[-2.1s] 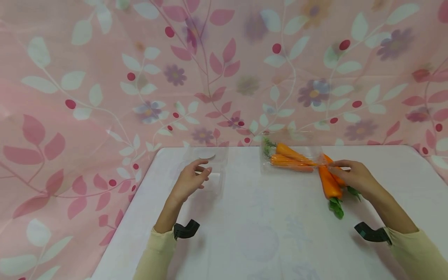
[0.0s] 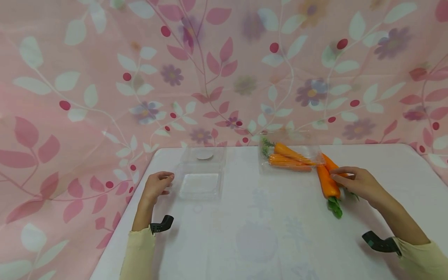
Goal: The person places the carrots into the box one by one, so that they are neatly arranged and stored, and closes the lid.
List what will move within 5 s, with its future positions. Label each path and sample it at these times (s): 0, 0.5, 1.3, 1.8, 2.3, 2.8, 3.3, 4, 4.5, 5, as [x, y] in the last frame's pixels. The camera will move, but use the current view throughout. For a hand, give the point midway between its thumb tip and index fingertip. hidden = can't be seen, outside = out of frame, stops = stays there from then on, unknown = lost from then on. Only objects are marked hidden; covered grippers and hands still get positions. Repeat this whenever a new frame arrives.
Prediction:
clear clamshell box with round label: [202, 174] [202, 175] [208, 178] [216, 181] [222, 185] stops
orange carrot with green leaves: [334, 170] [334, 170] [334, 170] [334, 170] [334, 170] [334, 170] [336, 171] [343, 172] [352, 173] [356, 175]
left hand: [171, 176] [172, 179] [179, 184] [187, 187] [192, 192] stops
right hand: [332, 176] [336, 177] [342, 171] [339, 171] [337, 170] [336, 172] [339, 172] [351, 174] [361, 176] [365, 176]

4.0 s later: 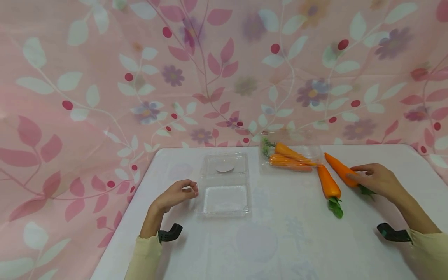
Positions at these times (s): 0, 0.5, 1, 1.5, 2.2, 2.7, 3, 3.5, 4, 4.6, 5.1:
orange carrot with green leaves: [344, 172] [353, 173] [356, 175] [360, 177] [366, 179] [364, 179] [366, 180] [367, 181] [366, 181] [366, 178] [359, 172]
right hand: [352, 174] [362, 176] [366, 176] [372, 177] [372, 177] [374, 171] [375, 175] [370, 179] [370, 180] [368, 176] [360, 170]

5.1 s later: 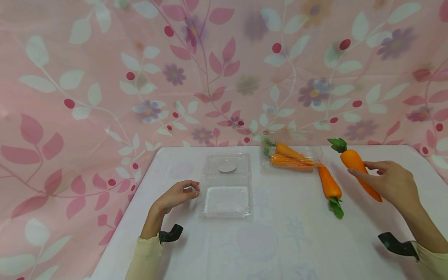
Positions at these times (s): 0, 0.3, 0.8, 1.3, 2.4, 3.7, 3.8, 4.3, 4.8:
orange carrot with green leaves: [360, 173] [350, 170] [327, 172] [306, 178] [267, 185] [231, 192] [229, 191] [222, 193] [221, 201]
right hand: [361, 170] [350, 168] [325, 170] [301, 175] [262, 183] [224, 192] [222, 192] [216, 195] [216, 203]

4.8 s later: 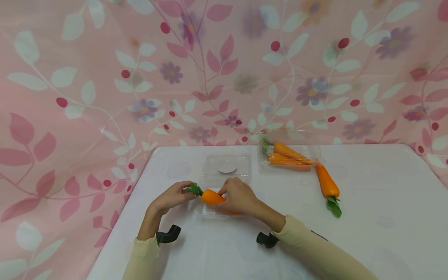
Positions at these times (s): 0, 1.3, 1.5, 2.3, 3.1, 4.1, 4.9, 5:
right hand: [214, 203] [219, 203] [221, 201] [243, 190] [269, 185] [296, 185] [319, 186] [321, 187]

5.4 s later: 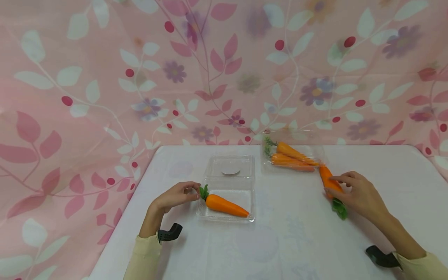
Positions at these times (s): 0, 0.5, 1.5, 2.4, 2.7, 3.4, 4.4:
orange carrot with green leaves: [332, 183] [332, 183] [341, 183] [347, 195] [355, 196] stops
right hand: [329, 189] [332, 188] [346, 188] [352, 190] [356, 193] [354, 184] [358, 193]

